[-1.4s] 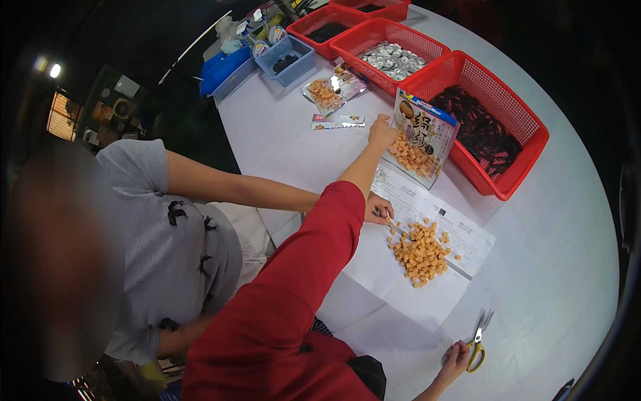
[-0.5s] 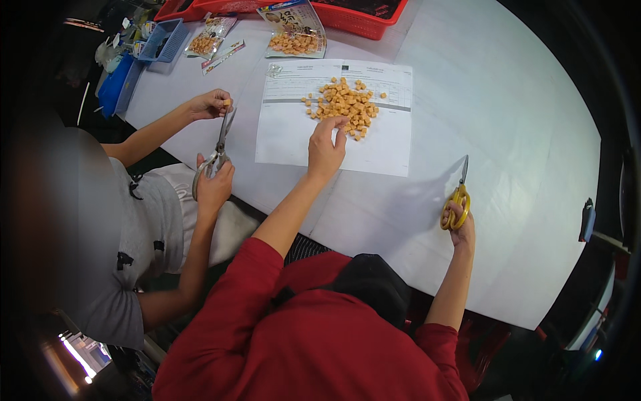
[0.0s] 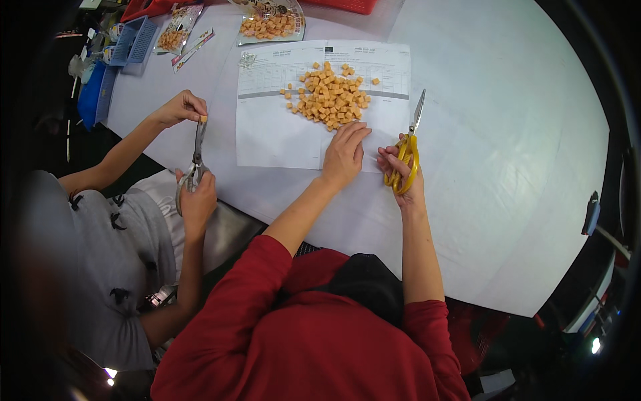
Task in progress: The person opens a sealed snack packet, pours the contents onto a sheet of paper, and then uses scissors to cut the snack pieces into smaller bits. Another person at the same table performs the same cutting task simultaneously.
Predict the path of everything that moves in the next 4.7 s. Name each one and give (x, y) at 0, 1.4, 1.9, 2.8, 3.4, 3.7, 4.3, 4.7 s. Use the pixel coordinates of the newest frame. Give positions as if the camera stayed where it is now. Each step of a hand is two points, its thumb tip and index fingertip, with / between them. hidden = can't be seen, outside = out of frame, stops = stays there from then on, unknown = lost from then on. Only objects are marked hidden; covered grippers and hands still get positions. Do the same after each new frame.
yellow-handled scissors: (410, 145) (348, 189) (353, 191) (353, 195) (356, 192) stops
orange snack cube: hidden (310, 144) (323, 144) (325, 148) (333, 146) (336, 146) (321, 132) (326, 141)
left hand: (362, 143)/(370, 132) (303, 148)/(306, 140) (317, 148)/(319, 140) (319, 152)/(321, 144) (327, 150)/(329, 146) (331, 148)/(332, 144) (314, 133)/(317, 129) (319, 144)/(323, 138)
right hand: (391, 157)/(400, 138) (334, 206)/(357, 184) (339, 206)/(362, 187) (339, 209)/(364, 190) (342, 204)/(364, 190) (342, 202)/(366, 192) (336, 200)/(364, 181) (337, 203)/(364, 185)

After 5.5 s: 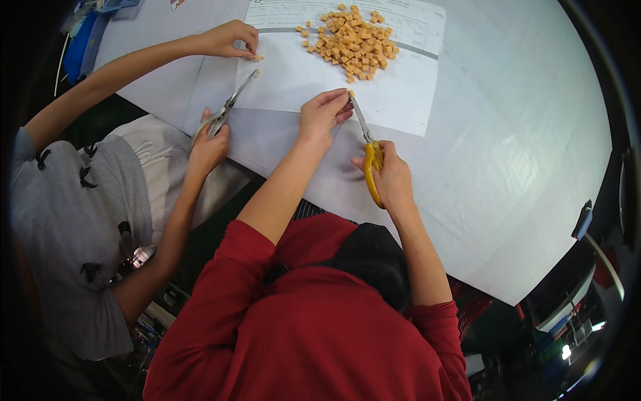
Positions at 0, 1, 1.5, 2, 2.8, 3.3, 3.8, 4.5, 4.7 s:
yellow-handled scissors: (371, 147) (379, 147) (388, 146) (383, 146) (386, 145) (381, 148) (383, 148) stops
orange snack cube: hidden hidden hidden hidden (357, 84) (357, 92) (361, 96) stops
left hand: (345, 95)/(345, 92) (351, 96)/(349, 85) (359, 90)/(354, 86) (359, 94)/(359, 89) (352, 82)/(352, 80) (351, 92)/(354, 86) (355, 96)/(353, 87) (358, 94)/(360, 91) (358, 97)/(362, 93)
right hand: (354, 159)/(379, 147) (363, 158)/(389, 150) (369, 158)/(395, 150) (365, 159)/(390, 150) (368, 157)/(392, 147) (362, 161)/(390, 147) (364, 161)/(390, 152) (367, 164)/(396, 152) (366, 164)/(396, 152)

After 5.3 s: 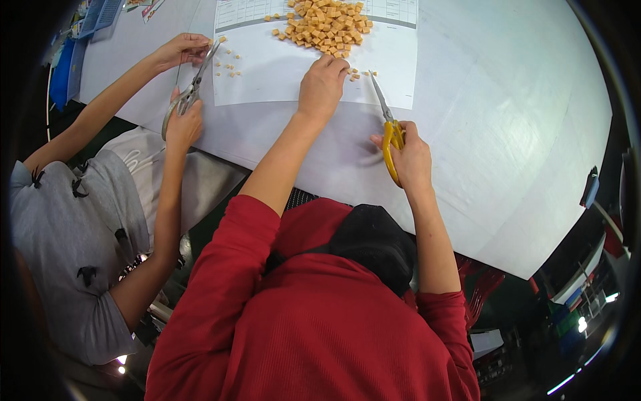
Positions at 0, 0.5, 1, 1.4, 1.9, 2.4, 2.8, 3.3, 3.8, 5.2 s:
yellow-handled scissors: (390, 125) (374, 124) (378, 125) (385, 128) (378, 129) (369, 128) stops
orange snack cube: hidden hidden hidden hidden (345, 55) (342, 68) (344, 74) stops
left hand: (346, 73)/(346, 66) (345, 71)/(345, 70) (342, 66)/(339, 61) (348, 60)/(344, 56) (347, 64)/(343, 53) (334, 69)/(340, 64) (336, 76)/(340, 70) (338, 80)/(338, 78) (332, 79)/(331, 72) (337, 77)/(335, 73)
right hand: (372, 136)/(399, 130) (356, 138)/(384, 127) (360, 137)/(387, 131) (368, 138)/(393, 135) (360, 142)/(383, 136) (350, 144)/(380, 130) (349, 143)/(378, 130) (348, 141)/(375, 134) (349, 145)/(379, 132) (349, 142)/(380, 129)

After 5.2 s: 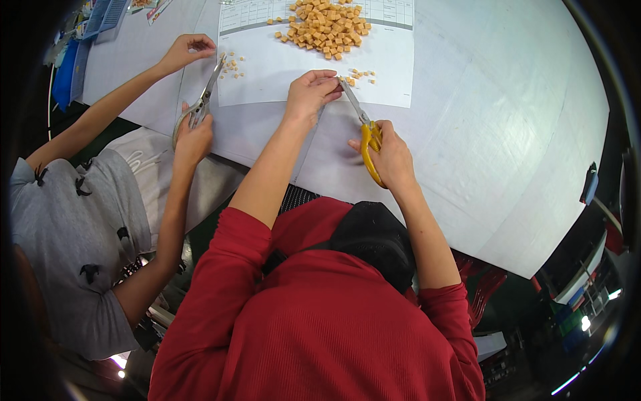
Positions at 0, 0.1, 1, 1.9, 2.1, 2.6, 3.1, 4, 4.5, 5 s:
yellow-handled scissors: (368, 126) (368, 126) (371, 125) (382, 123) (376, 122) (370, 117) (368, 116) (370, 121) (384, 126) (377, 124)
orange snack cube: (339, 78) (339, 77) (346, 72) (351, 79) (344, 70) (346, 63) (346, 64) (345, 70) hidden hidden
left hand: (336, 79)/(334, 75) (336, 79)/(333, 75) (339, 71)/(338, 72) (350, 83)/(347, 79) (339, 69)/(339, 69) (340, 65)/(342, 67) (341, 66)/(343, 69) (341, 71)/(341, 66) (355, 63)/(352, 60) (346, 69)/(349, 66)
right hand: (349, 142)/(379, 129) (350, 141)/(379, 129) (353, 140)/(381, 126) (364, 133)/(390, 127) (358, 133)/(384, 125) (351, 131)/(380, 119) (351, 129)/(378, 119) (353, 136)/(382, 124) (366, 137)/(395, 132) (358, 138)/(387, 128)

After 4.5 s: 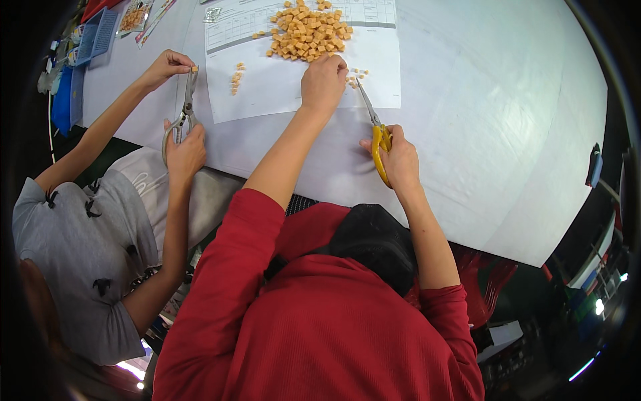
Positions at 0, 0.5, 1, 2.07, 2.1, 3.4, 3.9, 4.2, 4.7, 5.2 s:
yellow-handled scissors: (378, 128) (370, 128) (368, 131) (351, 128) stops
left hand: (344, 70)/(340, 67) (334, 77)/(337, 73) (332, 83)/(328, 78) (312, 79)/(314, 77) (313, 81)/(315, 78) (318, 80)/(320, 81) (317, 80)/(317, 80) (319, 81)/(319, 80) stops
right hand: (361, 141)/(389, 134) (352, 144)/(380, 130) (352, 144)/(380, 133) (332, 145)/(362, 128) (332, 146)/(362, 128) (337, 139)/(364, 129) stops

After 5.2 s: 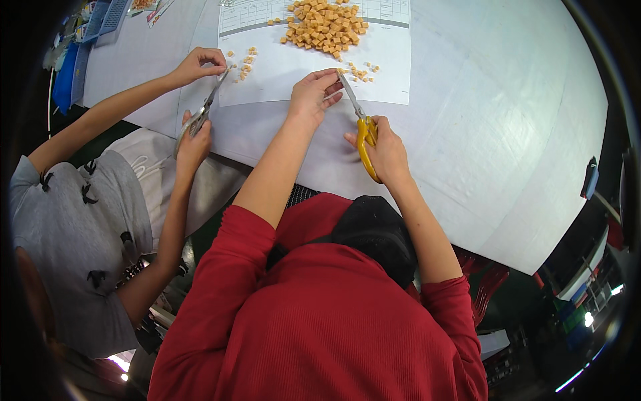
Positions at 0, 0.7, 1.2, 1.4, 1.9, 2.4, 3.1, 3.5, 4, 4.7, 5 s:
yellow-handled scissors: (363, 121) (365, 123) (377, 122) (389, 124) (389, 120) (370, 120) (381, 122) (379, 122) (371, 122) stops
left hand: (335, 74)/(334, 71) (333, 73)/(333, 68) (340, 70)/(340, 64) (360, 64)/(360, 60) (350, 63)/(350, 60) (334, 70)/(332, 64) (335, 74)/(331, 69) (338, 73)/(337, 70) (339, 73)/(339, 68) (340, 79)/(339, 76) (335, 75)/(333, 71)
right hand: (345, 135)/(373, 125) (348, 137)/(375, 125) (361, 133)/(387, 127) (372, 135)/(396, 131) (372, 132)/(393, 121) (352, 138)/(382, 121) (363, 133)/(390, 127) (361, 133)/(387, 124) (352, 138)/(380, 124) stops

